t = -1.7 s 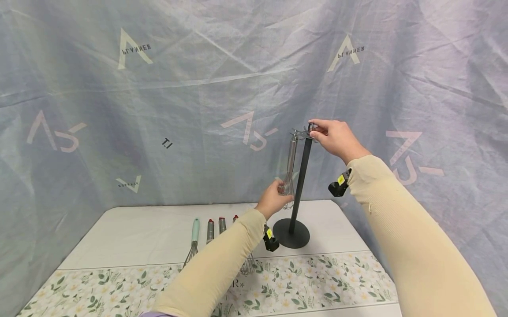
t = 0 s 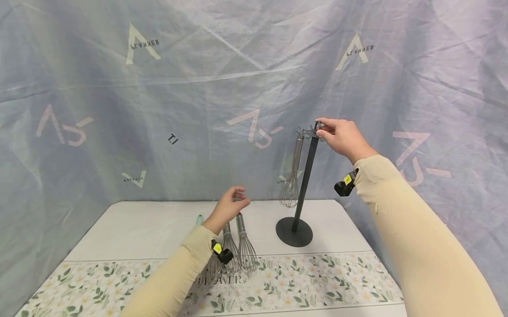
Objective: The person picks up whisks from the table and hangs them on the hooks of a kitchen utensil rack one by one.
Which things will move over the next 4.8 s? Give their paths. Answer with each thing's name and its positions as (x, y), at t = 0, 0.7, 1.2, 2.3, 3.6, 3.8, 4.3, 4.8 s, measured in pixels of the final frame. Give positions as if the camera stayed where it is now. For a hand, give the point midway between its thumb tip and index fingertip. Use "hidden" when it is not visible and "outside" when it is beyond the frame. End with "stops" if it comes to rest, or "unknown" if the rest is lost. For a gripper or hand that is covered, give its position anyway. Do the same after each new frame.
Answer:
mint green handled whisk: (199, 221) (199, 221) (199, 221) (190, 245) (179, 244) (178, 245) (176, 239) (181, 231)
left hand: (248, 196) (203, 213) (192, 224) (198, 236) (195, 231) (194, 230) (192, 222) (198, 212)

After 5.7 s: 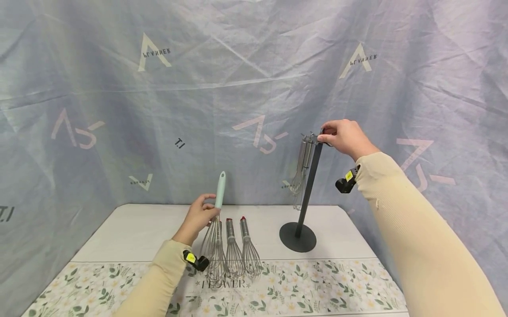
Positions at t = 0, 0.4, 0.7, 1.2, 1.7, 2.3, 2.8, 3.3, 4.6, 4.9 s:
mint green handled whisk: (216, 218) (224, 212) (229, 207) (239, 199) (253, 192) (268, 181) (275, 179) (284, 181) (291, 178) (293, 178)
left hand: (219, 203) (226, 197) (231, 192) (241, 185) (256, 178) (271, 168) (280, 166) (288, 168) (294, 179) (294, 189)

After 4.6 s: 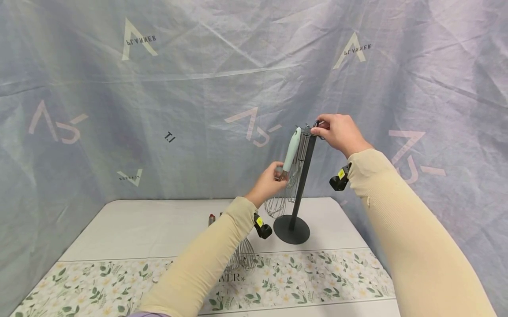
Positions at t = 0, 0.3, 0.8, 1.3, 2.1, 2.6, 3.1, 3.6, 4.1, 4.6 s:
left hand: (288, 173) (287, 183) (287, 188) (287, 191) (257, 193) (219, 204) (203, 218) (197, 219) stops

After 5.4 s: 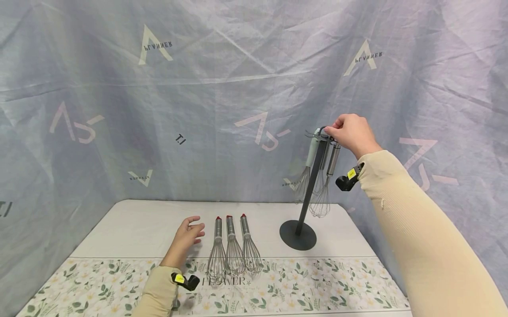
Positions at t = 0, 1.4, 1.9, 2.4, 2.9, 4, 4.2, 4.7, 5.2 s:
steel whisk with red tip: (217, 248) (217, 248) (217, 248) (219, 247) (219, 246) (218, 245) (216, 241) (214, 231) (218, 216)
left hand: (201, 221) (203, 224) (217, 233) (219, 235) (219, 235) (217, 231) (216, 228) (216, 217) (220, 202)

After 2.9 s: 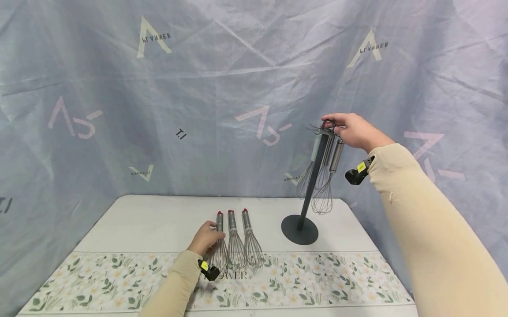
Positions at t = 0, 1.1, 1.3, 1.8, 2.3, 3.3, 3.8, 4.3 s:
steel whisk with red tip: (220, 242) (220, 240) (217, 237) (215, 227) (219, 212) (236, 187) (248, 177) (260, 170)
left hand: (220, 230) (218, 227) (217, 224) (217, 213) (221, 198) (240, 175) (253, 165) (265, 158)

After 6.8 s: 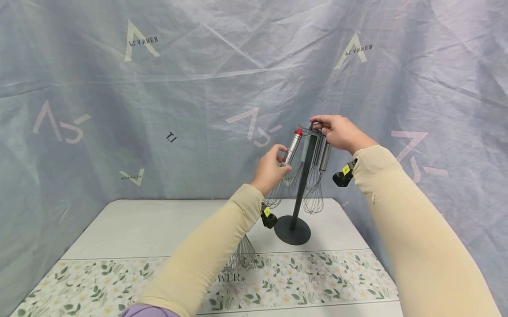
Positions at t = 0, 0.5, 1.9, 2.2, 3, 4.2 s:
left hand: (291, 159) (294, 161) (287, 180) (287, 182) (277, 194) (223, 221)

